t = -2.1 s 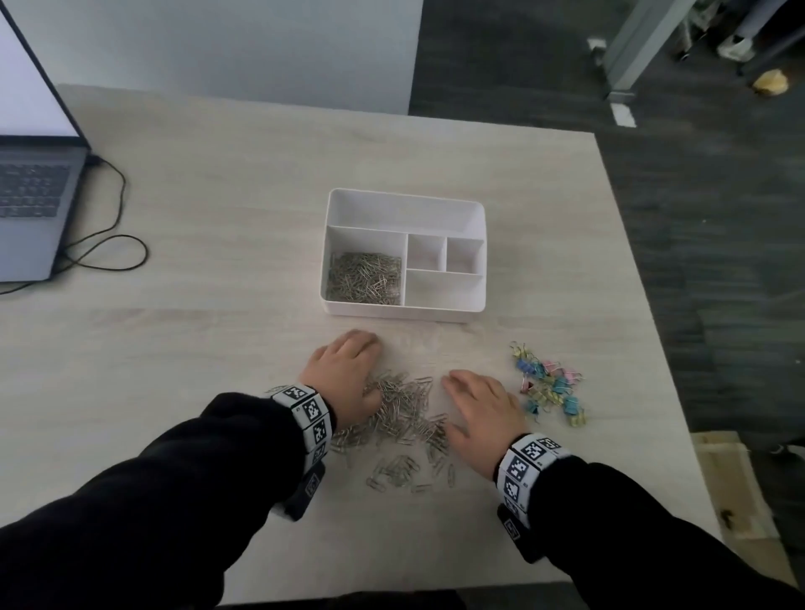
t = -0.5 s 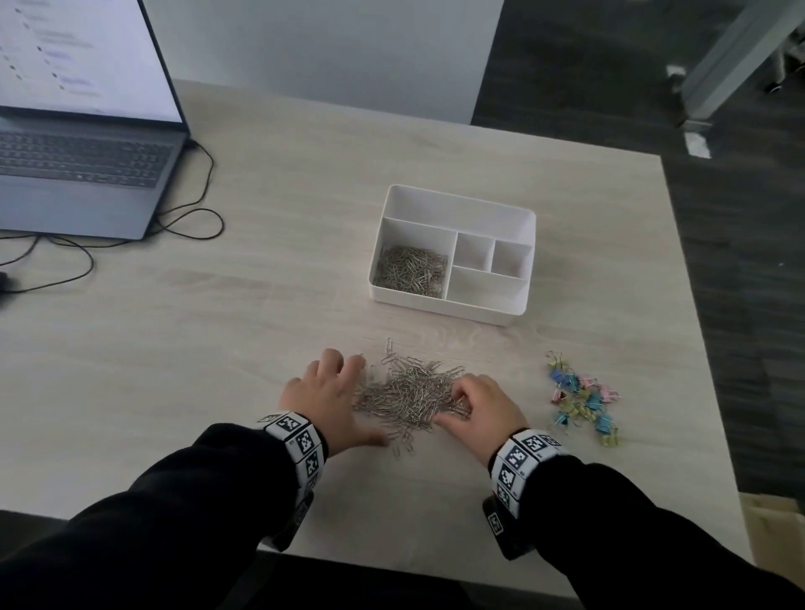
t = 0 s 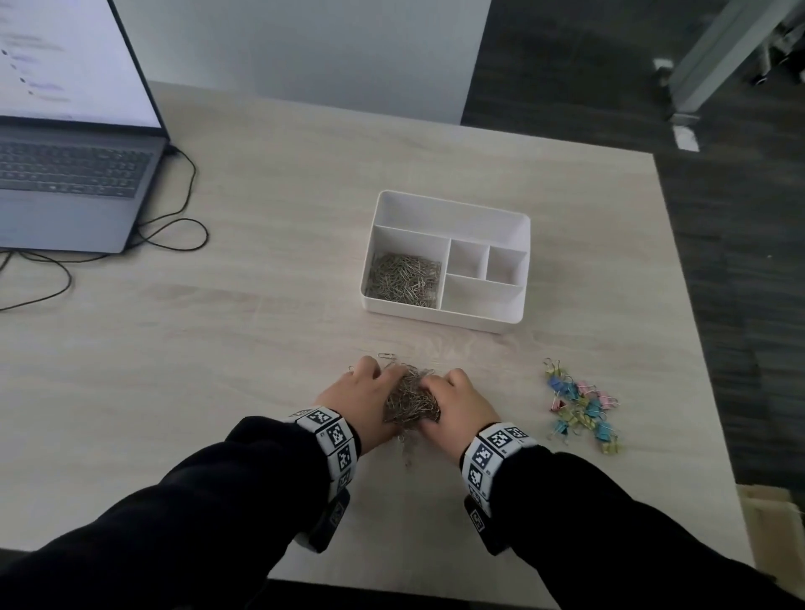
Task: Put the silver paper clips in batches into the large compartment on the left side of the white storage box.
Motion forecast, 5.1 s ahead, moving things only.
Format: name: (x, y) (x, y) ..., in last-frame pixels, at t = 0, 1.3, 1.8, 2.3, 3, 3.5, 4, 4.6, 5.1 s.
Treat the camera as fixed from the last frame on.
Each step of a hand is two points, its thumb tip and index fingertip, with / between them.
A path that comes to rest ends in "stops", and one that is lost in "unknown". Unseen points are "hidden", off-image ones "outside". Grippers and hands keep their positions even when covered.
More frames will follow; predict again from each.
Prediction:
bunch of silver paper clips: (410, 397) (401, 261) (398, 396) (398, 402) (406, 409) (408, 382) (404, 265) (404, 254) (395, 417)
left hand: (404, 430)/(404, 369) (396, 246)/(398, 243) (385, 265)/(392, 268) (377, 395)/(377, 341) (396, 419)/(399, 397) (381, 382)/(387, 376) (395, 264)/(395, 254) (389, 238)/(400, 232) (349, 322)/(365, 314)
right hand: (419, 421)/(417, 383) (407, 272)/(404, 271) (428, 289)/(418, 283) (400, 426)/(415, 358) (414, 421)/(406, 403) (438, 394)/(428, 390) (422, 296)/(420, 292) (421, 255)/(412, 250) (425, 333)/(406, 330)

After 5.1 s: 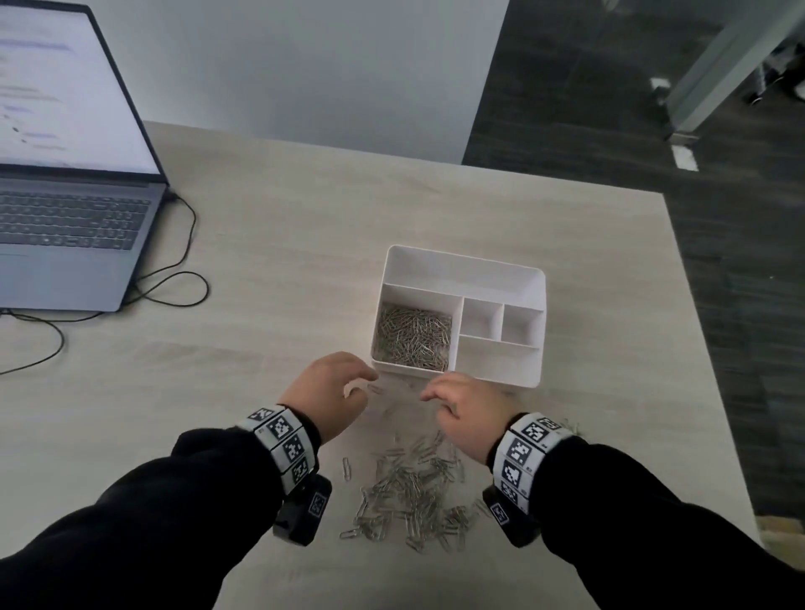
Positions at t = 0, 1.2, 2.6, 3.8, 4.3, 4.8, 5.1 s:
bunch of silver paper clips: (410, 496) (411, 498) (412, 485) (419, 457) (422, 398) (416, 328) (414, 330)
left hand: (360, 389)/(376, 377) (383, 559)/(386, 454) (389, 511)/(383, 482) (411, 462)/(412, 450) (410, 407)/(409, 403) (410, 334)/(412, 326) (401, 337)/(408, 318)
right hand: (441, 401)/(420, 395) (426, 510)/(423, 443) (431, 503)/(446, 498) (425, 463)/(424, 457) (437, 413)/(434, 412) (429, 332)/(424, 327) (429, 331)/(421, 320)

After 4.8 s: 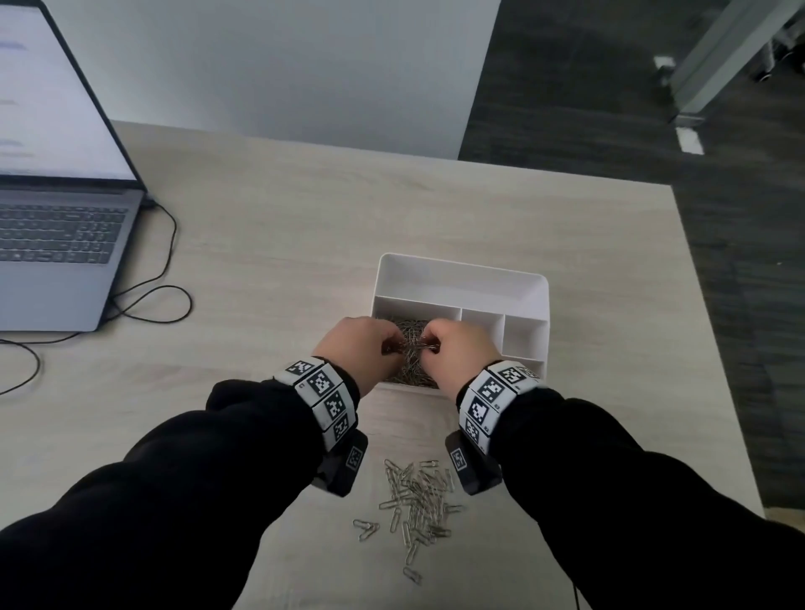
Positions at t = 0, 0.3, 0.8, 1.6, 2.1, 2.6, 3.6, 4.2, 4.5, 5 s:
bunch of silver paper clips: (410, 346) (408, 348) (414, 512) (413, 499) (416, 492) (421, 488) (415, 445) (408, 346) (410, 492) (410, 492)
left hand: (403, 353)/(406, 344) (394, 357)/(401, 334) (387, 440)/(387, 431) (382, 507)/(378, 505) (401, 544)/(385, 472) (418, 534)/(418, 474) (405, 458)/(411, 457) (399, 354)/(398, 346) (386, 352)/(396, 344) (399, 458)/(398, 418)
right hand: (424, 350)/(419, 344) (424, 349)/(416, 336) (442, 453)/(438, 431) (414, 568)/(435, 546) (429, 539)/(442, 471) (422, 519)/(421, 471) (424, 462)/(417, 457) (422, 359)/(419, 351) (433, 366)/(420, 357) (440, 488)/(437, 460)

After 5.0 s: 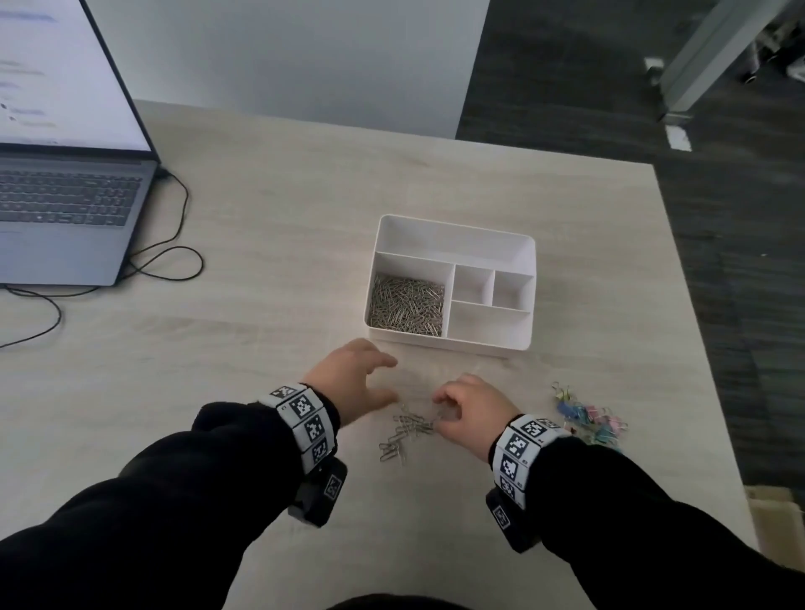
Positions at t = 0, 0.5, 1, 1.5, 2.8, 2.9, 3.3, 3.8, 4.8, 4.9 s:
bunch of silver paper clips: (406, 433) (413, 426) (411, 425) (407, 416) (415, 313) (413, 428) stops
left hand: (398, 392)/(396, 360) (388, 443)/(397, 422) (416, 452)/(392, 421) (397, 417)/(398, 412) (404, 293)/(408, 293) (403, 295)/(407, 295) (398, 399)/(393, 389) (391, 418)/(394, 417) (407, 420)/(408, 419) (405, 421)/(404, 418)
right hand: (435, 423)/(433, 401) (438, 433)/(439, 416) (411, 437)/(417, 411) (420, 412)/(417, 409) (428, 325)/(423, 327) (430, 336)/(426, 337) (441, 416)/(438, 412) (441, 417)/(438, 418) (428, 426)/(426, 426) (429, 426)/(427, 427)

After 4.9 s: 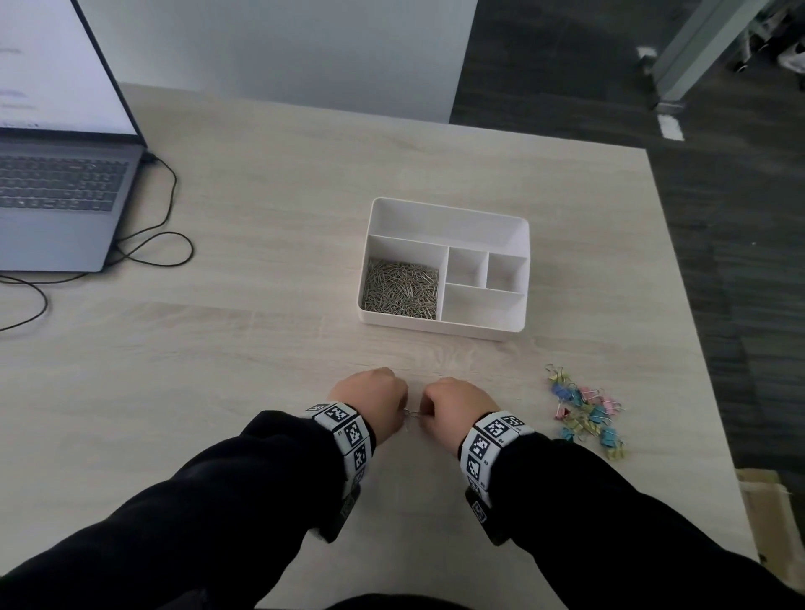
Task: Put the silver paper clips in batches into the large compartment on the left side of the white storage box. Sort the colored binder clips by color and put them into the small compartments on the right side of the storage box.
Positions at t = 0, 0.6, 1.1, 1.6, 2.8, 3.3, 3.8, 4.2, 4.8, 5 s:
bunch of silver paper clips: (413, 413) (408, 386) (407, 293) (400, 289) stops
bunch of colored binder clips: (584, 410) (584, 410) (584, 410) (584, 410) (584, 410) (606, 422) (586, 420) (565, 402) (492, 307) (490, 306)
left hand: (400, 406)/(399, 404) (384, 384)/(380, 381) (393, 284)/(396, 283) (375, 298)/(384, 298) (473, 411)/(478, 387) (598, 471)/(592, 363) (569, 424)/(570, 402) (550, 405)/(557, 388) (480, 314)/(480, 298) (486, 314)/(482, 303)
right hand: (423, 411)/(422, 412) (425, 403)/(428, 400) (421, 292)/(419, 290) (400, 419)/(409, 409) (584, 385)/(581, 381) (613, 461)/(638, 405) (598, 434)/(598, 416) (607, 421)/(612, 423) (512, 301)/(522, 306) (502, 303)/(502, 305)

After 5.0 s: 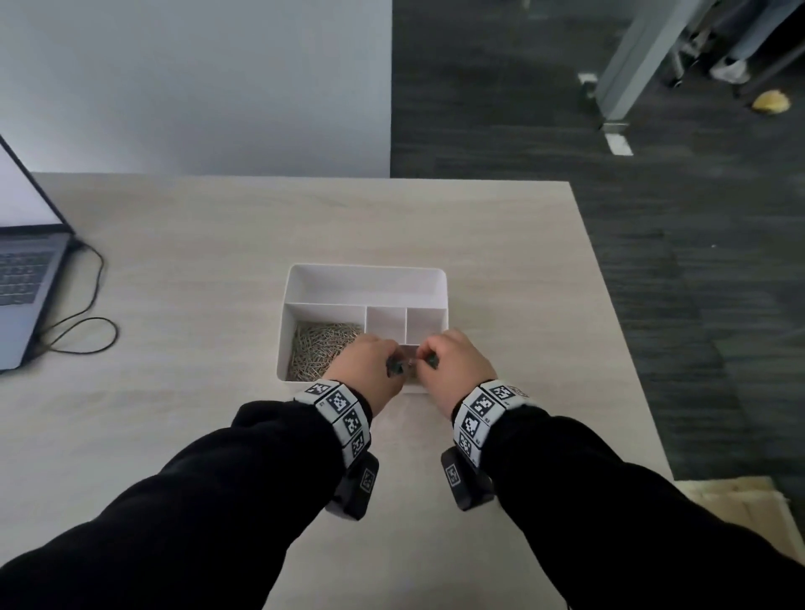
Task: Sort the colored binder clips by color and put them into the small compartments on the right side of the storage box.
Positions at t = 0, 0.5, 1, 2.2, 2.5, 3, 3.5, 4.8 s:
small bunch of colored binder clips: (518, 480) (518, 480) (518, 480) (492, 462) (465, 435) (415, 368) hidden hidden
yellow binder clip: hidden hidden (473, 469) (473, 469) (473, 469) (473, 469) (473, 469) (340, 431)
left hand: (405, 372)/(403, 360) (410, 377)/(420, 372) (494, 497)/(484, 422) (466, 472)/(463, 457) (433, 456)/(433, 443) (406, 391)/(399, 387) (447, 391)/(446, 392) (349, 439)/(356, 426)
right hand: (419, 359)/(420, 361) (432, 366)/(430, 364) (557, 485)/(555, 454) (511, 468)/(501, 459) (483, 447)/(475, 429) (433, 376)/(421, 351) (534, 433)/(532, 432) (354, 359)/(345, 357)

